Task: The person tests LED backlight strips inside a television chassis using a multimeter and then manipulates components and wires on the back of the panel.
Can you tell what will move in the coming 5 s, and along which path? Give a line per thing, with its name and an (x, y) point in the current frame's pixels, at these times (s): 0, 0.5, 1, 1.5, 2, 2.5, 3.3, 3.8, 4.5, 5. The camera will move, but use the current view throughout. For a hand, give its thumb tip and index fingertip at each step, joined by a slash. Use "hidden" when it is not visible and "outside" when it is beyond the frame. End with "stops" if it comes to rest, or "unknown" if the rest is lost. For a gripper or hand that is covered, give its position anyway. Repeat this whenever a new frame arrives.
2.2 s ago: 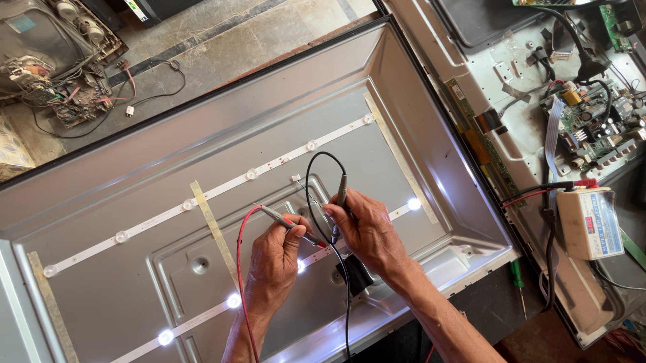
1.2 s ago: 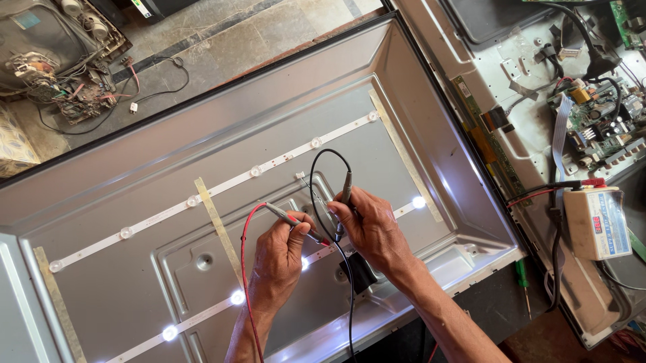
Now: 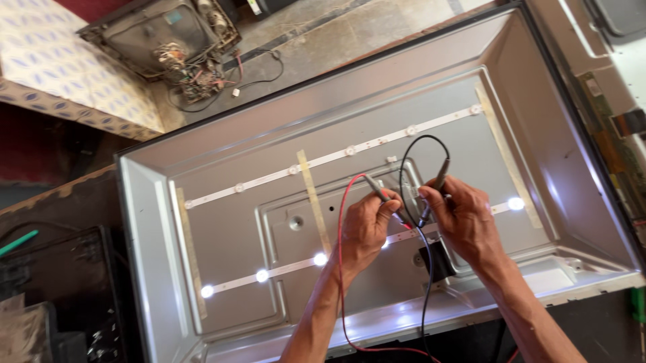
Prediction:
grey test probe with red lead: (389, 202) (384, 206) (387, 202) (392, 200) (390, 199) (393, 197) (379, 200) (381, 201) (378, 197) (341, 135)
grey test probe with black lead: (435, 192) (430, 199) (433, 198) (436, 199) (435, 202) (438, 206) (426, 202) (429, 206) (430, 189) (428, 110)
left hand: (397, 201)/(396, 203) (393, 208)/(391, 205) (398, 201)/(397, 199) (401, 200)/(398, 199) (399, 199)/(397, 200) (405, 199)/(402, 203) (393, 202)/(389, 205) (393, 204)/(389, 201) (386, 195)/(384, 198) (344, 127)/(356, 136)
right hand: (423, 188)/(427, 192) (417, 196)/(421, 199) (427, 192)/(424, 196) (425, 198)/(426, 202) (424, 200)/(424, 202) (426, 204)/(431, 207) (412, 203)/(431, 211) (416, 204)/(431, 211) (419, 184)/(418, 190) (421, 99)/(413, 122)

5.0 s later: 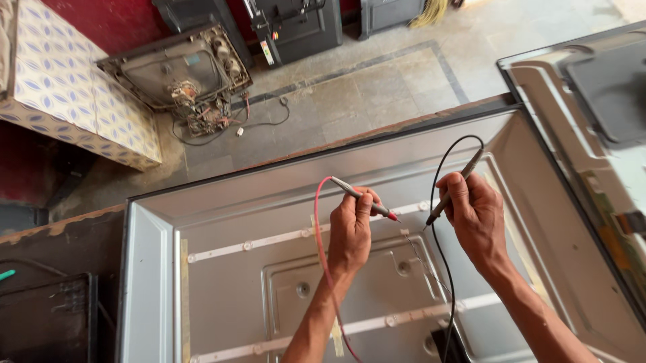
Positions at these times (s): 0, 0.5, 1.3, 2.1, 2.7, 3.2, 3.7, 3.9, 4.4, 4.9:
grey test probe with red lead: (364, 199) (364, 197) (369, 199) (370, 199) (370, 199) (371, 199) (372, 198) (373, 199) (386, 193) (355, 190)
grey test probe with black lead: (455, 186) (448, 185) (447, 189) (443, 190) (442, 190) (440, 190) (439, 191) (439, 191) (455, 188) (426, 181)
left hand: (369, 192)/(379, 200) (369, 190)/(376, 198) (374, 191)/(379, 199) (376, 192)/(380, 200) (376, 191)/(379, 199) (376, 194)/(379, 203) (378, 191)/(381, 199) (379, 192)/(381, 199) (388, 190)/(389, 194) (366, 186)/(367, 196)
right hand: (450, 175)/(438, 194) (444, 176)/(433, 188) (438, 182)/(433, 191) (433, 184)/(430, 191) (431, 185)/(428, 191) (430, 184)/(429, 191) (428, 184)/(427, 192) (428, 184)/(426, 192) (443, 184)/(442, 189) (417, 175)/(421, 178)

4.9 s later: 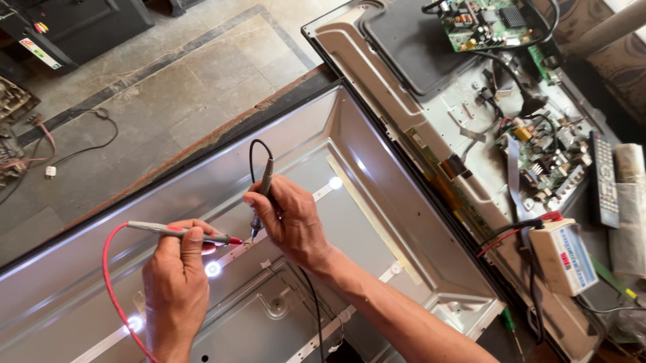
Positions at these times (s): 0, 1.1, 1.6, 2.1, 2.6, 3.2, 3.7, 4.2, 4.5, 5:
grey test probe with red lead: (186, 233) (186, 235) (186, 234) (188, 234) (187, 233) (187, 233) (187, 233) (187, 232) (188, 230) (203, 225)
left hand: (197, 225)/(209, 231) (196, 226)/(207, 232) (198, 226)/(208, 233) (197, 225)/(209, 232) (197, 225)/(209, 232) (197, 225)/(209, 232) (198, 224)/(208, 231) (198, 223)/(209, 231) (198, 222)/(210, 228) (208, 218)/(219, 222)

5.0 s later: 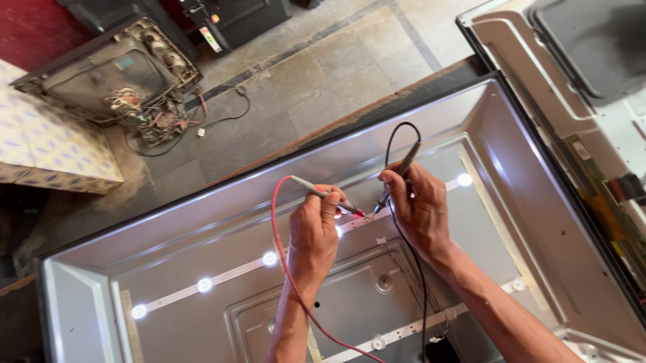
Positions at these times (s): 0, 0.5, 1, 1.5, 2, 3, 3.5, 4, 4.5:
grey test probe with red lead: (328, 196) (330, 196) (329, 189) (342, 292) (368, 316) (370, 313) stops
grey test probe with black lead: (398, 176) (398, 179) (406, 173) (445, 230) (446, 288) (430, 290) stops
left hand: (335, 190)/(340, 196) (337, 189)/(340, 196) (334, 182)/(341, 191) (348, 287)/(359, 295) (376, 310)/(378, 314) (380, 311)/(380, 311) stops
right hand: (385, 171)/(387, 175) (385, 174)/(387, 177) (396, 166)/(394, 172) (438, 223)/(427, 249) (434, 282)/(429, 285) (414, 286)/(416, 287) stops

